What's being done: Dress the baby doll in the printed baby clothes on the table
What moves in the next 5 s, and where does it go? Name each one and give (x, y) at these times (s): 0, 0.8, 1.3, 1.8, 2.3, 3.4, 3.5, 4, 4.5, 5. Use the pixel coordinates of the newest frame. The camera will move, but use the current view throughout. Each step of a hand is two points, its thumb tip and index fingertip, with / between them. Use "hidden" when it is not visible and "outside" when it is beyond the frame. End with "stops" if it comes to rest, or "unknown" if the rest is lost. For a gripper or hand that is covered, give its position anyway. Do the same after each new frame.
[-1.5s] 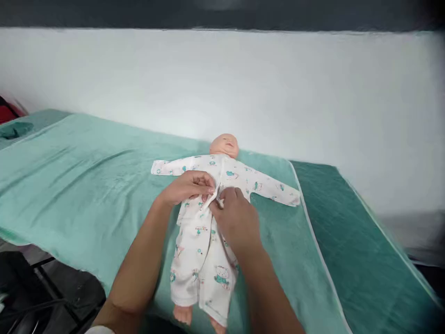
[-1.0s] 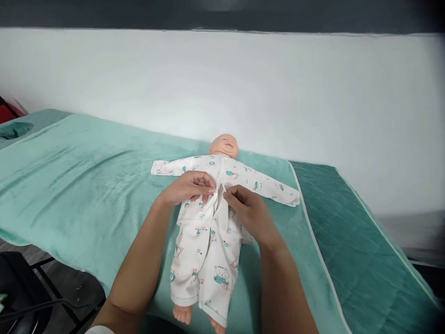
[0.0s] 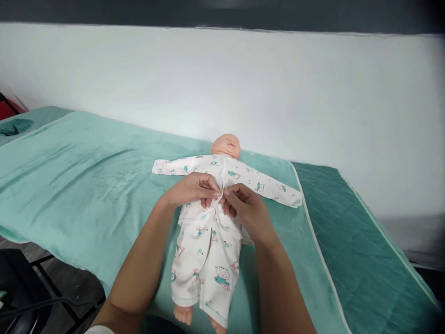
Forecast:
white printed baby shirt: (224, 178) (223, 178) (224, 178) (224, 178) (225, 179) (219, 190) (218, 190) (215, 192) (216, 188) (218, 189)
left hand: (224, 195)/(217, 197) (219, 197)/(219, 197) (215, 197)/(218, 192) (218, 198)/(216, 193) (219, 194)/(217, 198) (177, 228)/(181, 221) (178, 227)/(183, 218) (176, 225)/(179, 226) (164, 176)/(166, 162) (153, 173)/(156, 162)
right hand: (224, 190)/(225, 199) (224, 188)/(224, 197) (224, 188)/(224, 197) (221, 188)/(224, 196) (222, 189)/(224, 196) (203, 223)/(202, 219) (203, 222)/(202, 218) (210, 225)/(205, 227) (251, 207)/(248, 205) (265, 201)/(276, 188)

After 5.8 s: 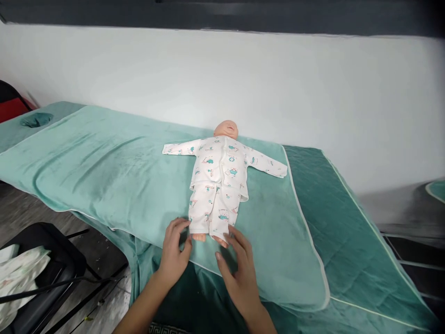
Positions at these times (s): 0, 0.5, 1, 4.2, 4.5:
cream patterned baby garment: (21, 276) (21, 276) (21, 276) (185, 222) (217, 214)
left hand: (188, 237)/(191, 224) (187, 231)/(187, 231) (191, 241)/(195, 231) (155, 272)/(160, 246) (214, 283)/(212, 240)
right hand: (222, 254)/(223, 236) (210, 234)/(206, 232) (221, 244)/(226, 232) unknown

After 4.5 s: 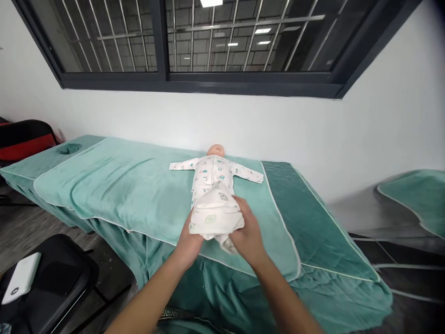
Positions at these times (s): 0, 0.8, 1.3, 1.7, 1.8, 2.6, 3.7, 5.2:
cream patterned baby garment: (216, 215) (290, 230) stops
left hand: (211, 220)/(210, 206) (197, 174)/(202, 172) (215, 158)/(218, 155) stops
right hand: (225, 219)/(228, 197) (234, 193)/(235, 181) (219, 159)/(218, 155) stops

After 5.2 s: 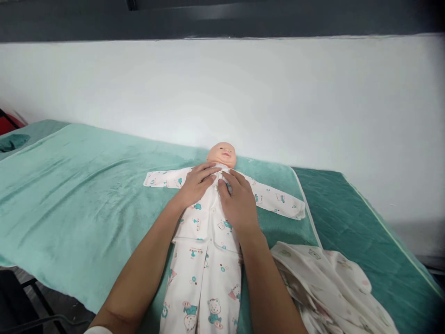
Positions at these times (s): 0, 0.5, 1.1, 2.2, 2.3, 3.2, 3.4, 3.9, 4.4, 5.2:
left hand: (213, 176)/(224, 171) (214, 175)/(224, 174) (219, 173)/(220, 173) (218, 170)/(219, 177) (219, 171)/(220, 178) (216, 189)/(215, 191) stops
right hand: (222, 181)/(220, 173) (223, 182)/(218, 175) (224, 180)/(218, 175) (224, 182)/(217, 176) (227, 181)/(219, 176) (224, 201)/(219, 193) (223, 201)/(218, 193) (224, 200)/(217, 190) (223, 201)/(216, 191) (221, 202)/(214, 192)

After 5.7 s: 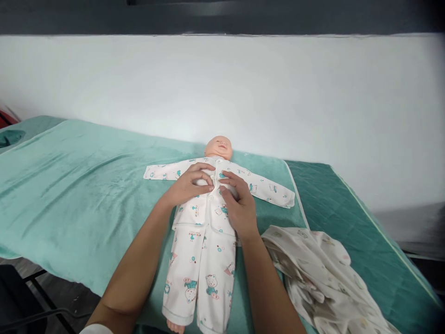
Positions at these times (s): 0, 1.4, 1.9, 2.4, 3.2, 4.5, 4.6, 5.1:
white printed baby shirt: (211, 195) (210, 194) (210, 194) (210, 194) (257, 186) (246, 208) (250, 201) (251, 213)
left hand: (215, 188)/(215, 188) (211, 199)/(209, 201) (212, 202)/(211, 198) (213, 201)/(210, 200) (195, 169)/(195, 167) (184, 166)/(192, 161) (180, 165)/(189, 163) (177, 166)/(187, 163)
right hand: (223, 188)/(219, 182) (213, 199)/(213, 200) (215, 197)/(211, 200) (214, 195)/(213, 199) (235, 181)/(238, 177) (247, 170)/(239, 165) (250, 171)/(243, 167) (241, 183)/(231, 166)

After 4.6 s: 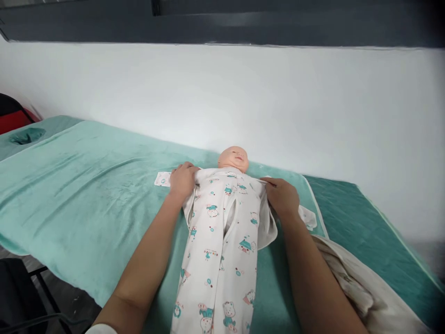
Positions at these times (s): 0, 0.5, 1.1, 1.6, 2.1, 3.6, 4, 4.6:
white printed baby shirt: (266, 218) (269, 232) (266, 232) (278, 210) (266, 198) (191, 207) (187, 207) (262, 221)
left hand: (193, 173)/(202, 171) (189, 174)/(199, 171) (193, 184)/(197, 171) (190, 182)/(194, 170) (188, 179)/(191, 172) (192, 182)/(193, 171) (188, 183)/(186, 171) (262, 192)/(260, 190)
right hand: (267, 185)/(259, 180) (257, 198)/(247, 178) (257, 194)/(253, 185) (233, 183)/(225, 172) (195, 180)/(194, 178) (223, 175)/(218, 169) (264, 195)/(261, 184) (271, 192)/(266, 185)

